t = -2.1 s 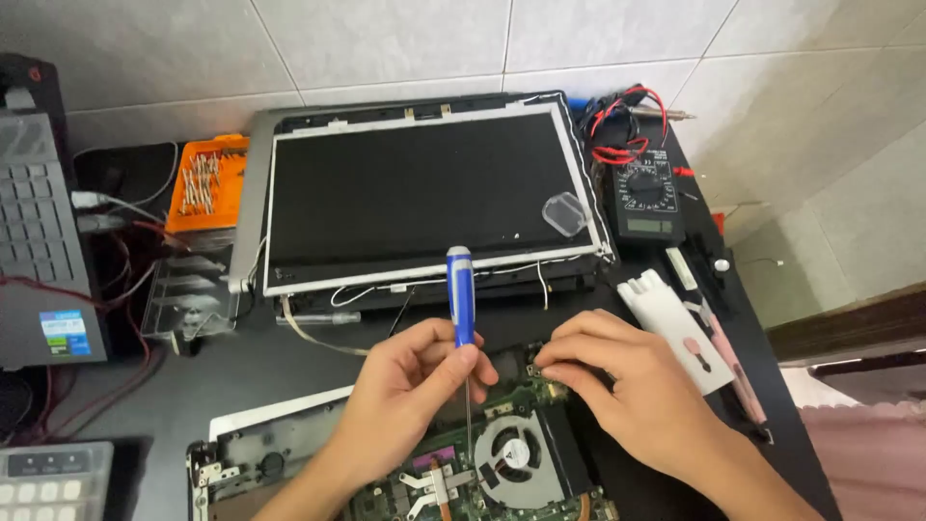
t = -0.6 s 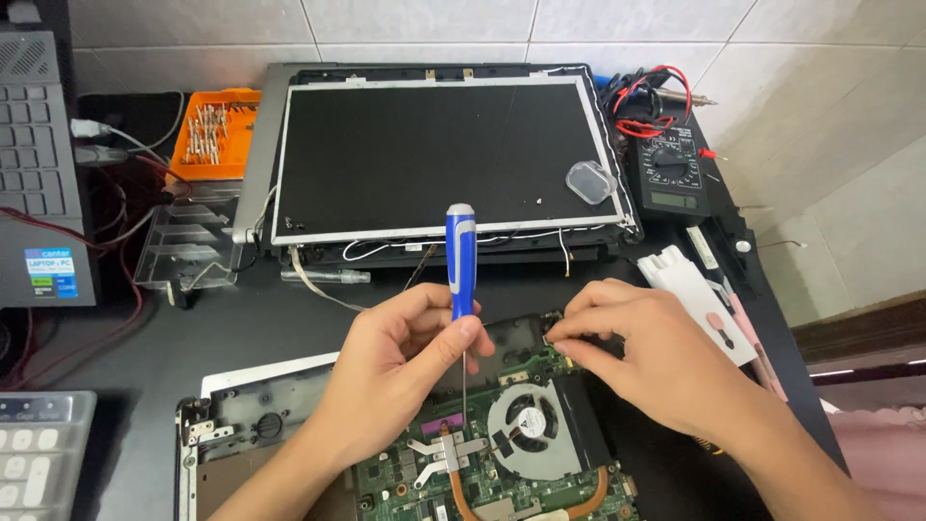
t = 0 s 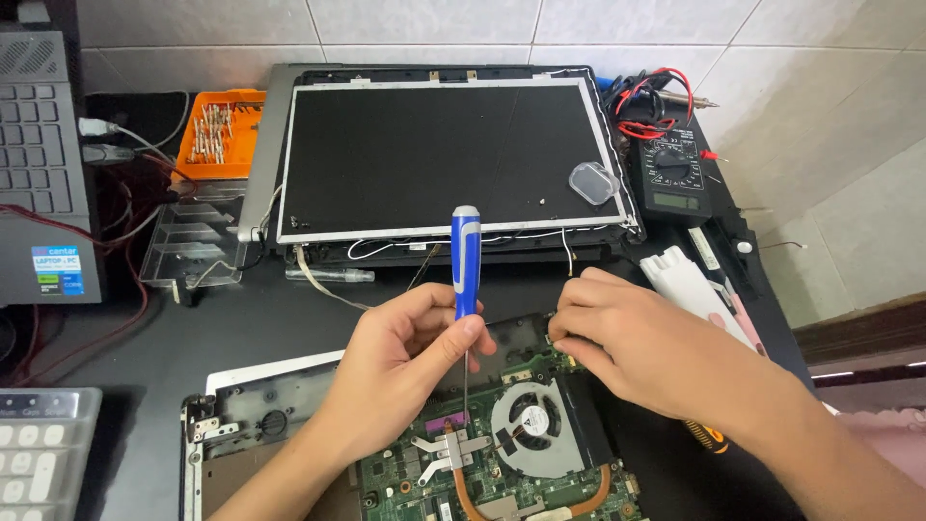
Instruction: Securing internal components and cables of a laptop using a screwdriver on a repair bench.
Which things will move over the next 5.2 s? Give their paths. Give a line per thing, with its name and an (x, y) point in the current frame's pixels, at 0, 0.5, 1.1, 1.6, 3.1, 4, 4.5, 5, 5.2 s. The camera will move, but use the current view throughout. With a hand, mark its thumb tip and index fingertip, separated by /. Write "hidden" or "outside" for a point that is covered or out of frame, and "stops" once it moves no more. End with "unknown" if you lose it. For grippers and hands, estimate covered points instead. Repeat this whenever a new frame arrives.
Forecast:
blue and grey screwdriver: (466, 294) (465, 294) (464, 293) (462, 294) (605, 281) (600, 285) (604, 290) (616, 281) (610, 288)
left hand: (479, 325)/(486, 330) (478, 323)/(484, 331) (477, 323)/(481, 328) (476, 322)/(480, 330) (589, 299)/(621, 300) (588, 299)/(609, 314) (579, 312)/(608, 328) (634, 316)/(619, 320) (625, 324)/(647, 311)
right hand: (562, 346)/(564, 355) (555, 345)/(581, 357) (563, 340)/(566, 339) (560, 349)/(582, 362) (632, 256)/(581, 214) (625, 260)/(579, 222) (600, 299)/(601, 251) (609, 284)/(637, 269) (693, 287)/(573, 253)

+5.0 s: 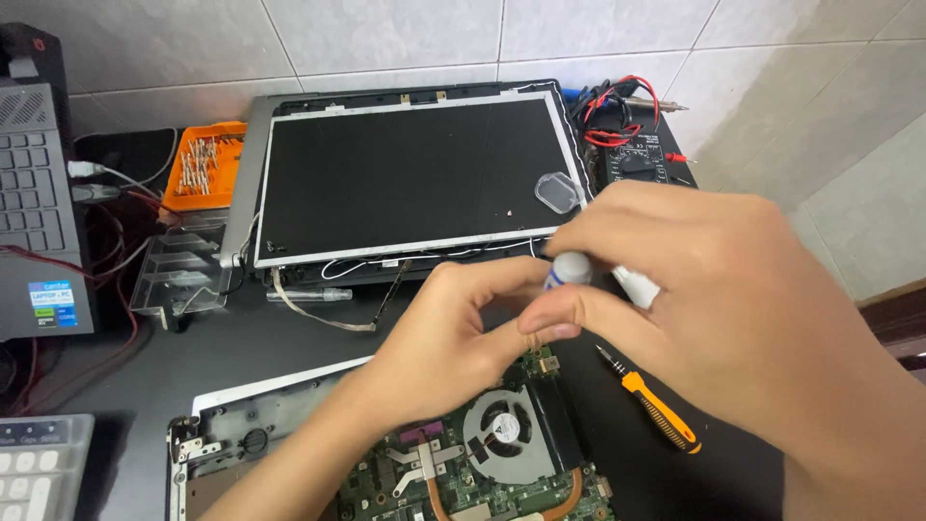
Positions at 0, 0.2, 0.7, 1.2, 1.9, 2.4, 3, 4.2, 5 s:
blue and grey screwdriver: (556, 289) (551, 296) (551, 290) (554, 287) (541, 285) (552, 278) (549, 270) (539, 285) (553, 283)
left hand: (576, 322)/(564, 327) (569, 330)/(592, 317) (575, 339)/(563, 341) (573, 336)/(593, 315) (557, 333)/(570, 326) (557, 335)/(570, 327) (567, 334)/(503, 319) (550, 325)/(577, 329) (554, 332)/(550, 342)
right hand: (545, 293)/(572, 277) (624, 292)/(509, 266) (540, 305)/(526, 251) (496, 312)/(583, 299) (566, 270)/(514, 266) (551, 282)/(522, 276) (529, 279)/(540, 273) (560, 274)/(510, 269) (529, 307)/(554, 274)

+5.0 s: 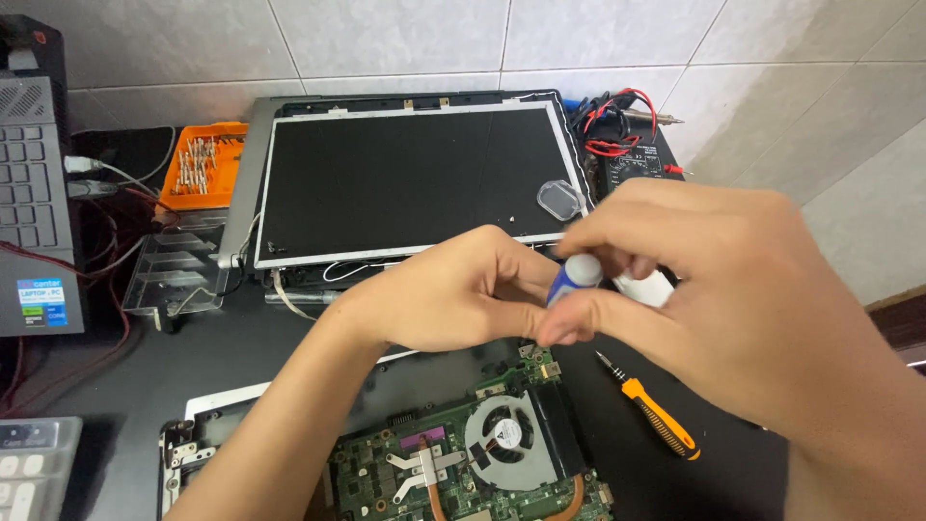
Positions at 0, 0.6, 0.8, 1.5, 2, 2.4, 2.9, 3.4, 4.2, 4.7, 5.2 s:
blue and grey screwdriver: (564, 289) (560, 279) (562, 287) (557, 267) (552, 290) (560, 293) (559, 290) (555, 280) (559, 291) (557, 299) (558, 289)
left hand: (565, 338)/(560, 349) (558, 326)/(574, 331) (565, 334)/(577, 325) (565, 319)/(585, 313) (555, 359)/(565, 341) (563, 332)/(590, 323) (576, 344)/(558, 353) (572, 339)/(557, 341) (574, 349)/(581, 353) (563, 363)/(521, 356) (542, 355)/(534, 365)
right hand: (542, 313)/(567, 280) (550, 287)/(537, 253) (569, 270)/(558, 265) (567, 267)/(571, 256) (542, 294)/(517, 277) (553, 304)/(509, 268) (563, 299)/(566, 314) (572, 274)/(549, 267) (560, 298)/(524, 283) (563, 292)/(572, 311) (525, 315)/(589, 316)

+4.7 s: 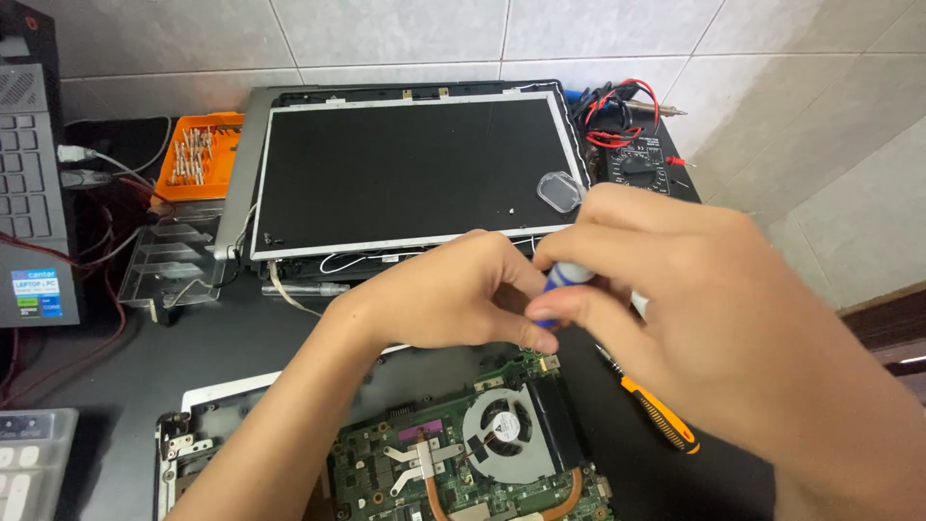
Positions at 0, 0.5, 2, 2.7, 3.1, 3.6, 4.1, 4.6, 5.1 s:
left hand: (560, 355)/(518, 348) (539, 347)/(531, 356) (559, 343)/(534, 352) (559, 353)/(500, 345) (558, 355)/(478, 318) (560, 360)/(492, 333) (560, 357)/(505, 331) (554, 360)/(503, 347) (572, 351)/(527, 341)
right hand: (560, 282)/(569, 302) (521, 305)/(586, 306) (523, 271)/(607, 321) (529, 292)/(584, 326) (531, 284)/(544, 304) (571, 293)/(543, 299) (559, 288)/(529, 284) (549, 308)/(573, 322) (568, 286)/(570, 301)

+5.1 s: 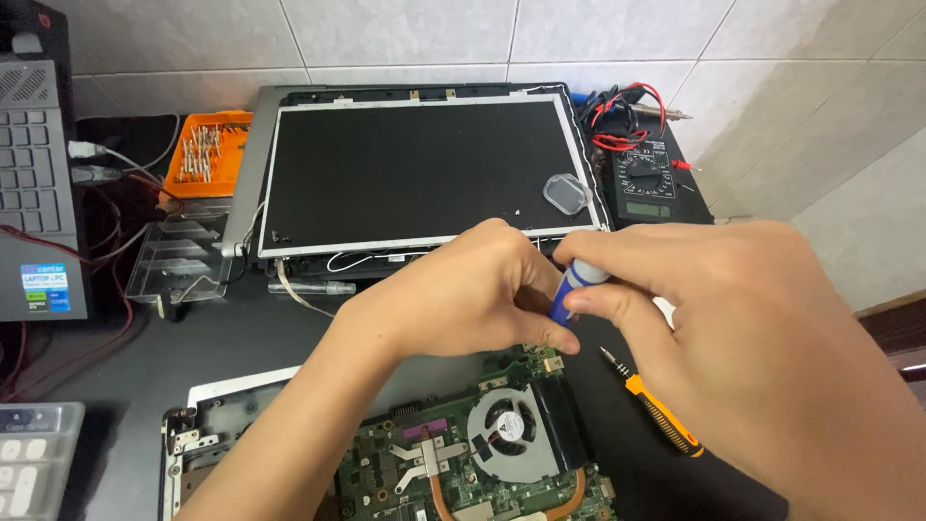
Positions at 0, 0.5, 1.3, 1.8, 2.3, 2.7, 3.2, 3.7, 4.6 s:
blue and grey screwdriver: (569, 294) (554, 288) (430, 123) (443, 130) (443, 128) (420, 85) (402, 85) (412, 89) (428, 103)
left hand: (581, 352)/(535, 342) (570, 349)/(513, 332) (479, 144)/(477, 155) (491, 152)/(487, 162) (491, 147)/(485, 158) (482, 112)/(478, 119) (460, 108)/(455, 125) (467, 119)/(465, 128) (480, 128)/(473, 134)
right hand: (578, 288)/(580, 302) (588, 291)/(571, 238) (537, 219)/(526, 218) (539, 222)/(531, 232) (550, 204)/(551, 215) (579, 223)/(584, 253) (538, 318)/(553, 342) (537, 335)/(557, 354) (532, 342)/(540, 355)

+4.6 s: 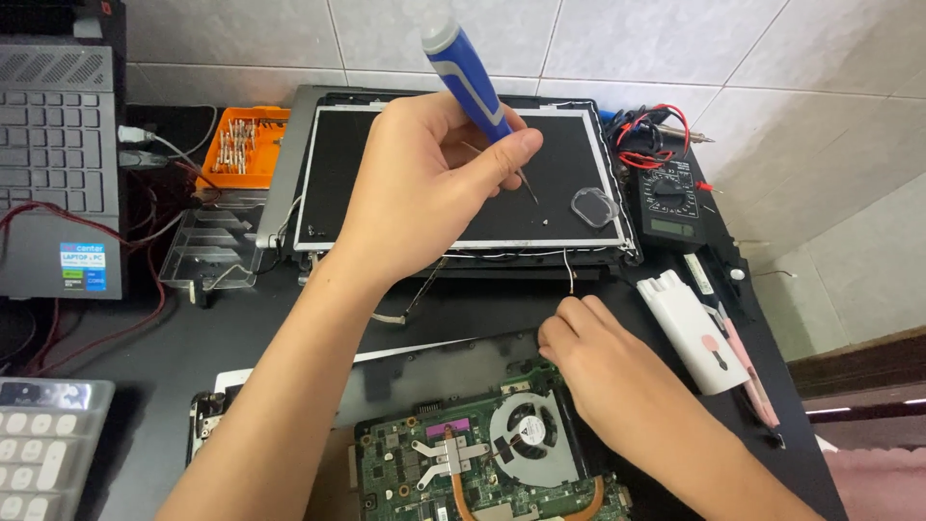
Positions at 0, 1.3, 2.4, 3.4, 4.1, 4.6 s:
right hand: (553, 350)/(560, 363) (557, 353)/(556, 347) (553, 342)/(553, 340) (553, 228)/(544, 227) (581, 339)/(558, 334) (581, 340)/(560, 344)

